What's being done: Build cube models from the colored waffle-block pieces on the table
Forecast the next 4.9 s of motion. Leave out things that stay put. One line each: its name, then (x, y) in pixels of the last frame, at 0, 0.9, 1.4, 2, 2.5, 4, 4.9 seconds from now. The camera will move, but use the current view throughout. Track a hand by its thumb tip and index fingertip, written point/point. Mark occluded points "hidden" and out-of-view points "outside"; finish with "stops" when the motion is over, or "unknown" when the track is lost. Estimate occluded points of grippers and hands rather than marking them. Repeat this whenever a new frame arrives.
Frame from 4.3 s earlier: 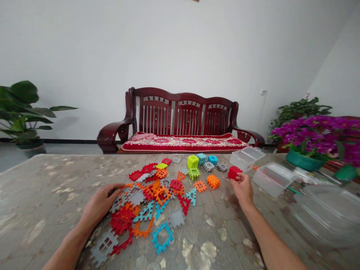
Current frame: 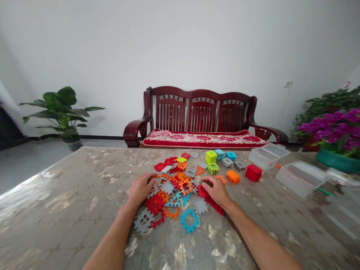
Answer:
red waffle-block cube: (253, 173) (253, 173) (253, 173) (253, 173) (253, 173) (253, 173) (248, 167)
left hand: (153, 179)/(157, 176) (157, 177)/(158, 172) (165, 195)/(167, 181) (160, 177)/(162, 179) (159, 184)/(165, 178) (154, 179)/(157, 177) (154, 179)/(156, 178)
right hand: (203, 183)/(200, 180) (204, 185)/(199, 183) (179, 189)/(177, 177) (188, 184)/(179, 183) (189, 185)/(179, 182) (204, 198)/(200, 186) (246, 165)/(247, 161)

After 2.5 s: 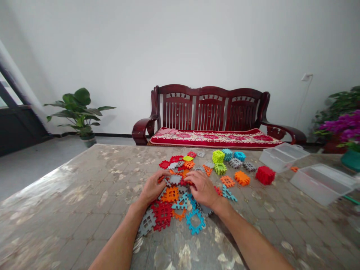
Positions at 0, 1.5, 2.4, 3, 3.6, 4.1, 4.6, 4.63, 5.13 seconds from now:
red waffle-block cube: (265, 175) (265, 175) (260, 168) (264, 174) (264, 174) (266, 173) stops
left hand: (165, 182)/(170, 176) (160, 176)/(163, 175) (160, 177)/(162, 175) (160, 177)/(162, 175) (160, 177)/(162, 175) (167, 175)/(168, 169) (175, 175)/(174, 168) (174, 173)/(174, 166) (179, 165)/(182, 164)
right hand: (195, 185)/(185, 181) (211, 199)/(206, 186) (257, 167)/(258, 162) (267, 170)/(268, 163) (261, 173)/(266, 163) (230, 180)/(226, 172) (219, 189)/(214, 182) stops

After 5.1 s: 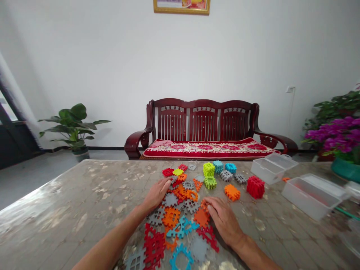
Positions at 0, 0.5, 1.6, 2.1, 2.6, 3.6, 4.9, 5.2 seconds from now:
blue square piece with round hole: (181, 259) (181, 259) (181, 259) (181, 259) (193, 254) (197, 227) (209, 231) (204, 222)
gray square window piece: (136, 261) (136, 261) (136, 261) (135, 268) (153, 251) (185, 223) stops
yellow-green square piece: (178, 172) hidden (189, 182) (185, 177) stops
left hand: (167, 180)/(172, 179) (185, 172)/(185, 170) (193, 188)/(191, 174) outside/(145, 233) outside/(185, 220) (151, 198)/(149, 192) unknown
right hand: (210, 206)/(203, 200) (209, 204)/(204, 201) (212, 209)/(205, 205) (212, 212)/(206, 209) (213, 212)/(207, 206) (210, 214)/(205, 205) (214, 233)/(203, 217) (212, 228)/(204, 223)

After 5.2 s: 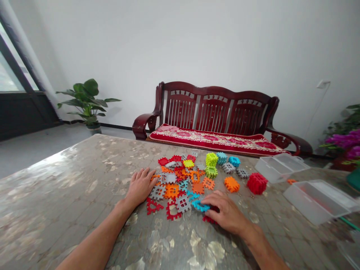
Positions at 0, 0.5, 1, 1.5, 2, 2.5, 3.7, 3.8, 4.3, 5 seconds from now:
blue square piece with round hole: (200, 205) (209, 188) (209, 187) (211, 188) (236, 161) (235, 159) (233, 158) stops
right hand: (207, 212)/(200, 206) (216, 190)/(213, 181) (212, 193)/(206, 179) (211, 192)/(212, 179) (234, 165)/(238, 157) (235, 159)/(239, 152) (234, 156)/(238, 153) (229, 157)/(229, 153) (192, 191)/(187, 187) (192, 177)/(189, 171)

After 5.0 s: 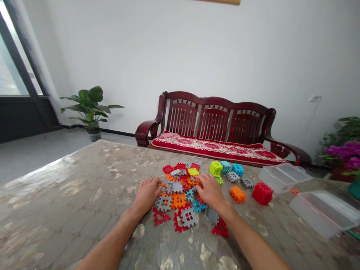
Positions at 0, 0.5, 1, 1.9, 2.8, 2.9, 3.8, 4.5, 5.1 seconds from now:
gray square waffle piece: (198, 181) (201, 178) (200, 180) (199, 183) (233, 174) (233, 174) (230, 174) stops
right hand: (198, 185)/(195, 179) (202, 178)/(197, 175) unknown

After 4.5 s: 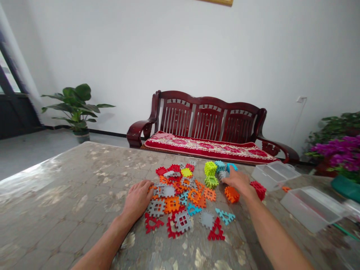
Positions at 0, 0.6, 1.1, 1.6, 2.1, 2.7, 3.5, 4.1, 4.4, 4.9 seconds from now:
gray square cut-out piece: (192, 184) (187, 181) (184, 183) (184, 182) (183, 182) (223, 173) (224, 176) (221, 170) (225, 176) (225, 176)
right hand: (225, 179)/(228, 170) (185, 187)/(187, 180) (191, 194)/(185, 186) (181, 186)/(186, 178) (184, 185)/(184, 181) (225, 175)/(225, 166) (227, 178)/(228, 166) (218, 172)/(217, 165) (196, 167)/(190, 159) (192, 165)/(189, 161)

